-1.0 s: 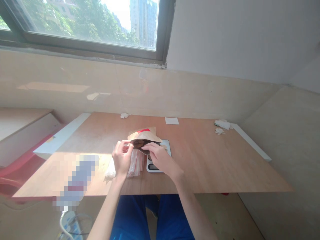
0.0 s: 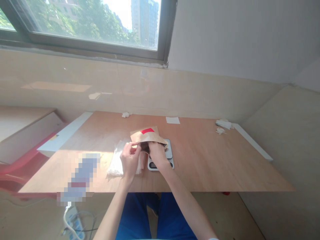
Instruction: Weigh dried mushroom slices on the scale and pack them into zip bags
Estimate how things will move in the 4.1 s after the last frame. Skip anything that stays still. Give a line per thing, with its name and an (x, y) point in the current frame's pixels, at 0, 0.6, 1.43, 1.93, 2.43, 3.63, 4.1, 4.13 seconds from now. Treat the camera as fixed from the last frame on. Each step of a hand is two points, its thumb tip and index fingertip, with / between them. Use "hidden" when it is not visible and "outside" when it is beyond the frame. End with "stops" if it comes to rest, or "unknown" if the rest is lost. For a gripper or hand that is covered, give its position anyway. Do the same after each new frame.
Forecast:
brown paper pouch with red label: (147, 137) (148, 137) (148, 137) (149, 136) (148, 136) (148, 137) (147, 132) (146, 131)
left hand: (139, 145)/(139, 145) (138, 141)/(137, 143) (139, 144)/(139, 145) (141, 147)/(142, 147) (141, 147)/(142, 147) (139, 143)/(138, 144) (136, 132)/(135, 131) (135, 130)/(134, 128)
right hand: (152, 144)/(147, 143) (171, 152)/(170, 148) (156, 151)/(147, 148) (153, 145)/(149, 143) unknown

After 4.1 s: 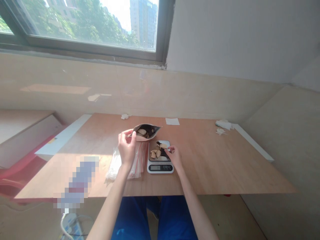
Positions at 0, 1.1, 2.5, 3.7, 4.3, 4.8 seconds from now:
brown paper pouch with red label: (146, 133) (141, 122) stops
clear zip bag with red seal: hidden hidden hidden (125, 160) (132, 160) (133, 163)
left hand: (134, 133)/(133, 131) (56, 193)/(59, 189) unknown
right hand: (166, 148)/(168, 149) (180, 163)/(177, 161) (177, 158)/(173, 157) (159, 161)/(154, 162) (157, 155)/(157, 160) (169, 157)/(167, 154)

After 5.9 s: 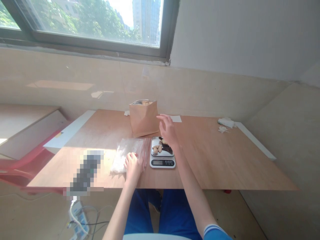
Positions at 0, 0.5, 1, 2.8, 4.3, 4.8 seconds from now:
brown paper pouch with red label: (143, 118) (143, 118) (143, 118) (150, 134) (147, 127) (146, 118)
pale mushroom slice with dark stem: (164, 140) (163, 140) (163, 140) (188, 141) stops
brown triangular mushroom slice: hidden hidden hidden hidden (171, 140) (177, 145)
left hand: (140, 156)/(137, 155) (143, 153)/(139, 146) (156, 150)/(159, 145) (143, 139)/(143, 137) (139, 122)/(137, 121) (132, 110)/(130, 107)
right hand: (162, 122)/(156, 118) (166, 137)/(161, 137) (163, 140)/(160, 138) (148, 138)/(144, 136) (169, 135)/(167, 133) (161, 137)/(161, 135)

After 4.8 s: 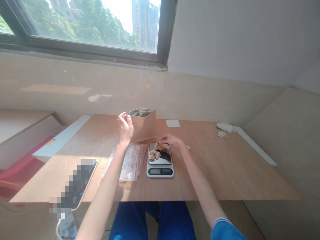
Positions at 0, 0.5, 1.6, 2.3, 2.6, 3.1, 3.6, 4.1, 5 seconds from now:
clear zip bag with red seal: (126, 163) (123, 165) (149, 162) (150, 166) (150, 167) (146, 169) (144, 170) (147, 169) (144, 171)
bunch of dried mushroom slices: (160, 153) (160, 153) (160, 153) (162, 156) (162, 158) (156, 171) (158, 158) (158, 158) (142, 171)
brown triangular mushroom slice: (176, 153) (181, 156) (183, 161) stops
left hand: (128, 116)/(126, 113) (134, 150)/(133, 148) (140, 162)/(139, 163) (142, 153)/(140, 158) (142, 154)/(141, 160) (142, 154)/(140, 161) (140, 154)/(137, 160) (142, 155)/(140, 161) (138, 153)/(138, 154)
right hand: (159, 144)/(158, 141) (179, 149)/(179, 148) (158, 154)/(157, 158) (169, 158)/(168, 155) (173, 158)/(170, 156) (161, 152)/(156, 148) (153, 160)/(151, 153) (162, 147)/(161, 145) (160, 150)/(160, 148)

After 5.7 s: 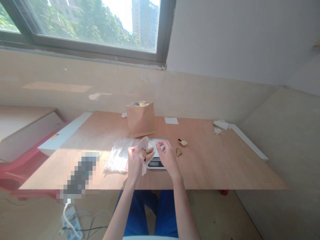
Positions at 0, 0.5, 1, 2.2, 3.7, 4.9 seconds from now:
clear zip bag with red seal: (146, 153) (145, 155) (147, 153) (153, 152) (153, 156) (153, 160)
bunch of dried mushroom slices: (146, 154) (146, 156) (148, 154) (153, 156) (152, 161) (153, 163)
right hand: (158, 143)/(156, 145) (141, 164)/(145, 145) (148, 157)/(147, 147) (165, 147)/(161, 147) (173, 148)/(167, 151) (169, 149)/(167, 151)

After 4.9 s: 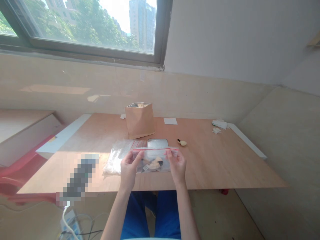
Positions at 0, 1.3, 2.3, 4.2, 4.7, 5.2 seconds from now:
clear zip bag with red seal: (153, 161) (152, 163) (152, 162) (202, 162) (200, 162) (201, 159)
bunch of dried mushroom slices: (153, 164) (151, 165) (152, 165) (201, 164) (198, 163) (199, 160)
left hand: (142, 152)/(142, 153) (147, 156)/(146, 155) (150, 156)/(151, 156) (54, 190)/(55, 190) (67, 194)/(68, 186) (74, 176)/(73, 176)
right hand: (168, 150)/(166, 152) (159, 154)/(157, 154) (156, 154)/(156, 157) (214, 155)/(220, 156) (208, 161)/(215, 158) (196, 155)/(200, 151)

